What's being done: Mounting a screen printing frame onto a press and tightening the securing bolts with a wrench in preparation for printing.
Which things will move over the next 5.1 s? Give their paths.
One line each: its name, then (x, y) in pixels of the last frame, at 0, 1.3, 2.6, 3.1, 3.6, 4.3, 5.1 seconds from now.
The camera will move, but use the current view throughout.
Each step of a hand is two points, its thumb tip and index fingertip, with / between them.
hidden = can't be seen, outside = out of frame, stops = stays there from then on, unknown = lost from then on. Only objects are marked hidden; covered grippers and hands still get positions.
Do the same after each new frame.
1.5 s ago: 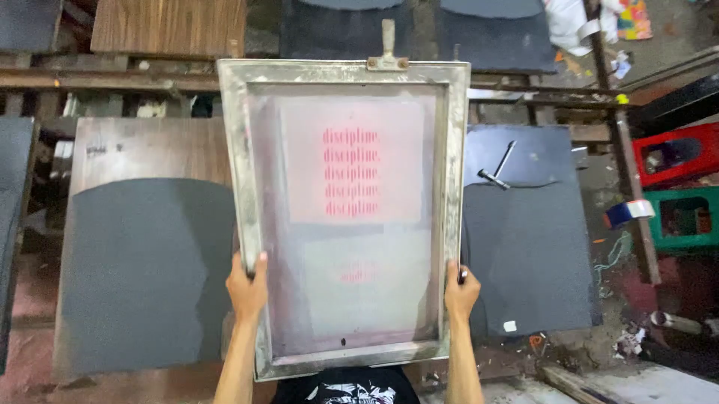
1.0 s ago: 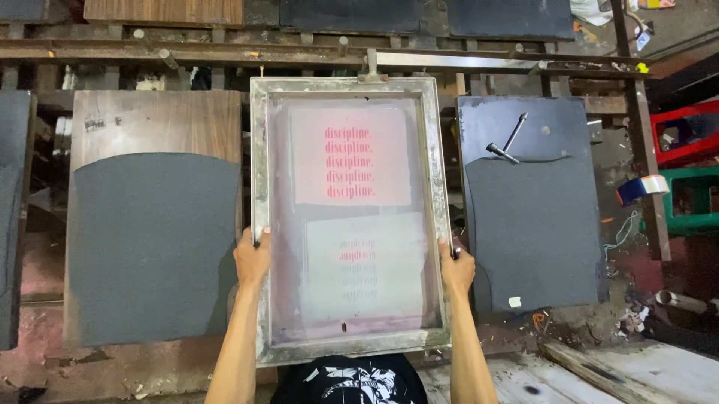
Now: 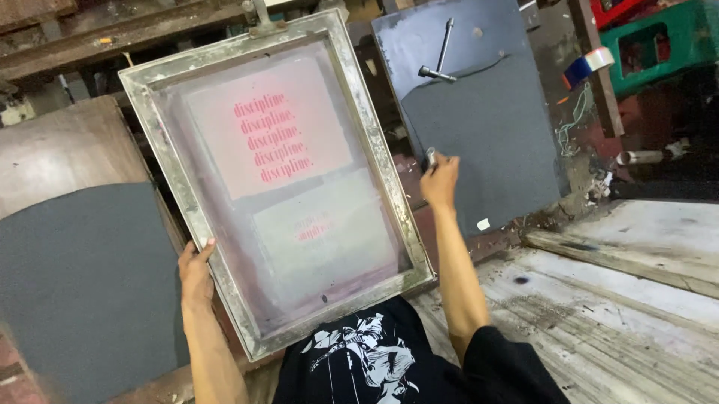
small silver combination wrench: (431, 160) (455, 153) stops
left hand: (214, 242)/(193, 246) (216, 249)/(210, 242) (224, 250)/(217, 243) (223, 248)/(214, 241) (225, 246)/(207, 243) (225, 247)/(203, 241) (220, 246)/(199, 243)
right hand: (432, 169)/(435, 156) (404, 202)/(409, 196) (400, 202)/(404, 195) (390, 201)/(405, 192) (392, 202)/(395, 195) (401, 196)/(404, 188) (390, 202)/(410, 194)

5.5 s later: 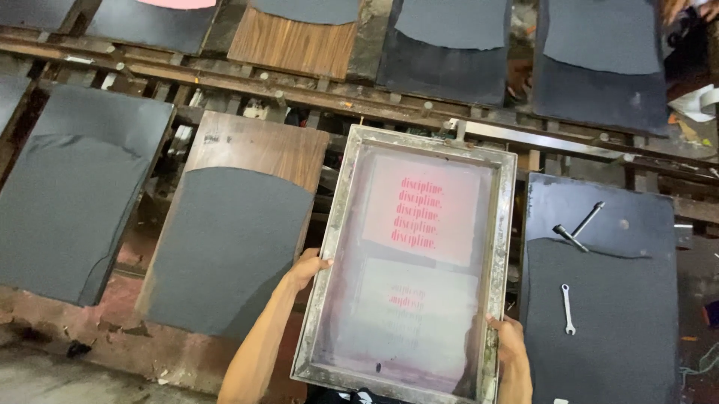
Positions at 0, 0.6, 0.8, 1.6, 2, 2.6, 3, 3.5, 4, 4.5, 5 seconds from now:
T-handle socket wrench: (583, 224) (583, 224) (583, 224) (583, 224) (583, 224) (583, 224) (583, 224) (583, 224) (585, 203) (506, 123) (479, 121)
left hand: (333, 262)/(333, 252) (333, 261)/(314, 249) (332, 263)/(315, 250) (333, 260)/(314, 251) (333, 261)/(316, 249) (331, 259)/(315, 241) (334, 258)/(324, 219) (391, 182)/(388, 159) (435, 156)/(429, 116) (430, 151)/(427, 119) (429, 156)/(425, 122)
right hand: (487, 314)/(506, 318) (486, 311)/(507, 316) (487, 310)/(495, 315) (486, 308)/(504, 319) (486, 309)/(505, 314) (488, 308)/(501, 304) (483, 308)/(499, 308) (570, 262)/(582, 263) (582, 216)/(592, 209) (503, 133)/(509, 137) (482, 129)/(483, 133)

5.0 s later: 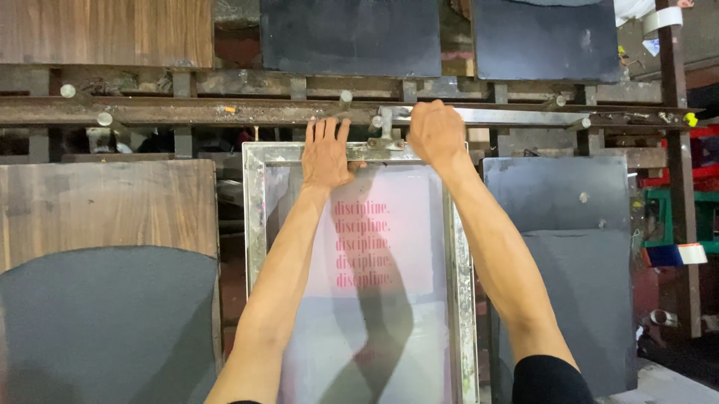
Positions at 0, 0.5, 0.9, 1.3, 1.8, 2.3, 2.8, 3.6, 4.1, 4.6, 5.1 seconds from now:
T-handle socket wrench: (418, 114) (430, 117) (409, 128) (401, 136) (399, 136) (416, 101) (404, 110) (395, 135) (401, 133) (409, 134) (404, 99)
left hand: (361, 166)/(348, 122) (374, 154)/(368, 134) (380, 154)/(375, 141) (379, 153)/(372, 143) (378, 153)/(373, 144) (375, 150)/(371, 138) (374, 149)/(371, 140) (374, 150)/(370, 143) (377, 148)/(371, 142) (375, 150)/(372, 143) (370, 152)/(368, 142)
right hand: (423, 125)/(425, 129) (440, 124)/(440, 120) (423, 133)/(423, 134) (433, 134)/(439, 137) (419, 137)/(423, 139) (433, 95)/(440, 94) (438, 115)/(423, 108) (417, 128)/(419, 140) (406, 127)/(415, 126) (433, 132)/(417, 112) (421, 126)/(418, 108)

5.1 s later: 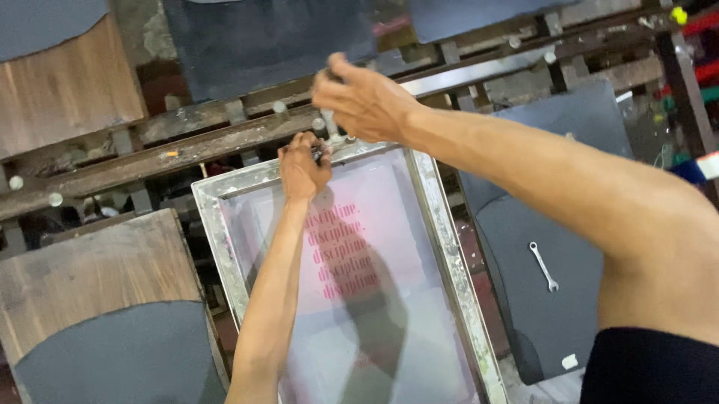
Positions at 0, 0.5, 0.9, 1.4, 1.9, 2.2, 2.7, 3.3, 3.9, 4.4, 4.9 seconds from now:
T-handle socket wrench: (329, 95) (353, 108) (346, 133) (334, 132) (348, 113) (346, 109) (350, 111) (347, 110) (353, 107) (343, 109) (324, 125)
left hand: (324, 155)/(319, 145) (332, 144)/(324, 143) (329, 146)/(321, 145) (328, 152)/(321, 146) (357, 135)/(353, 133) (356, 133)/(354, 131) (345, 138)/(333, 131) (332, 149)/(327, 139) (337, 156)/(323, 143) stops
right hand: (355, 117)/(348, 100) (354, 118)/(373, 130) (377, 115)/(379, 127) (352, 124)/(357, 137) (352, 136)/(348, 122) (346, 130)/(332, 126) (336, 126)/(341, 115) (343, 123)/(339, 125) (339, 120)/(344, 118) (324, 122)/(327, 125) (314, 131)/(317, 139)

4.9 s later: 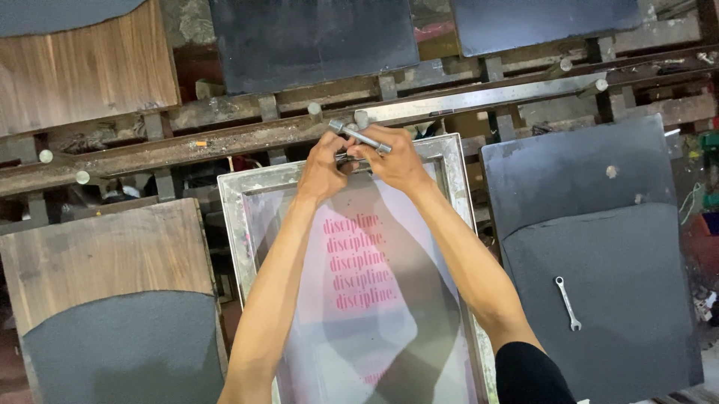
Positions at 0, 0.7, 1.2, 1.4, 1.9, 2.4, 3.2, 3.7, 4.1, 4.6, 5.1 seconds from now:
T-handle socket wrench: (361, 138) (351, 130) (351, 133) (352, 129) (341, 134) (415, 109) (400, 119) (398, 121) (396, 119) (368, 127) (356, 137)
right hand: (349, 144)/(351, 151) (343, 142)/(345, 142) (341, 150)/(341, 149) (337, 146)/(343, 141) (339, 144)/(343, 145) (391, 131)/(395, 132) (377, 136)/(394, 136) (383, 137)/(379, 135) (380, 137)/(387, 136) (347, 144)/(350, 144) (341, 142)/(346, 151)

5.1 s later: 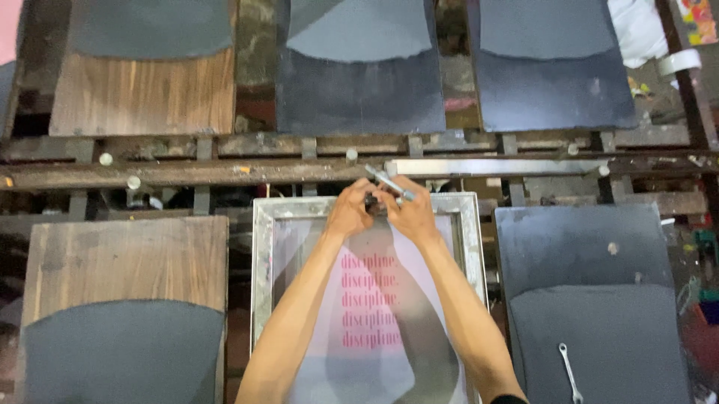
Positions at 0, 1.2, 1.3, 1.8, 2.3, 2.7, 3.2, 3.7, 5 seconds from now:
T-handle socket wrench: (389, 184) (375, 183) (375, 177) (365, 186) (370, 181) (370, 170) (371, 189) (354, 166) (375, 187)
right hand: (375, 187)/(378, 195) (378, 194)/(395, 186) (374, 188)/(390, 187) (360, 193)/(352, 185) (379, 196)/(391, 195) (369, 186)/(351, 155) (375, 201)/(388, 202) (385, 186)/(385, 176) (397, 187)/(409, 200)

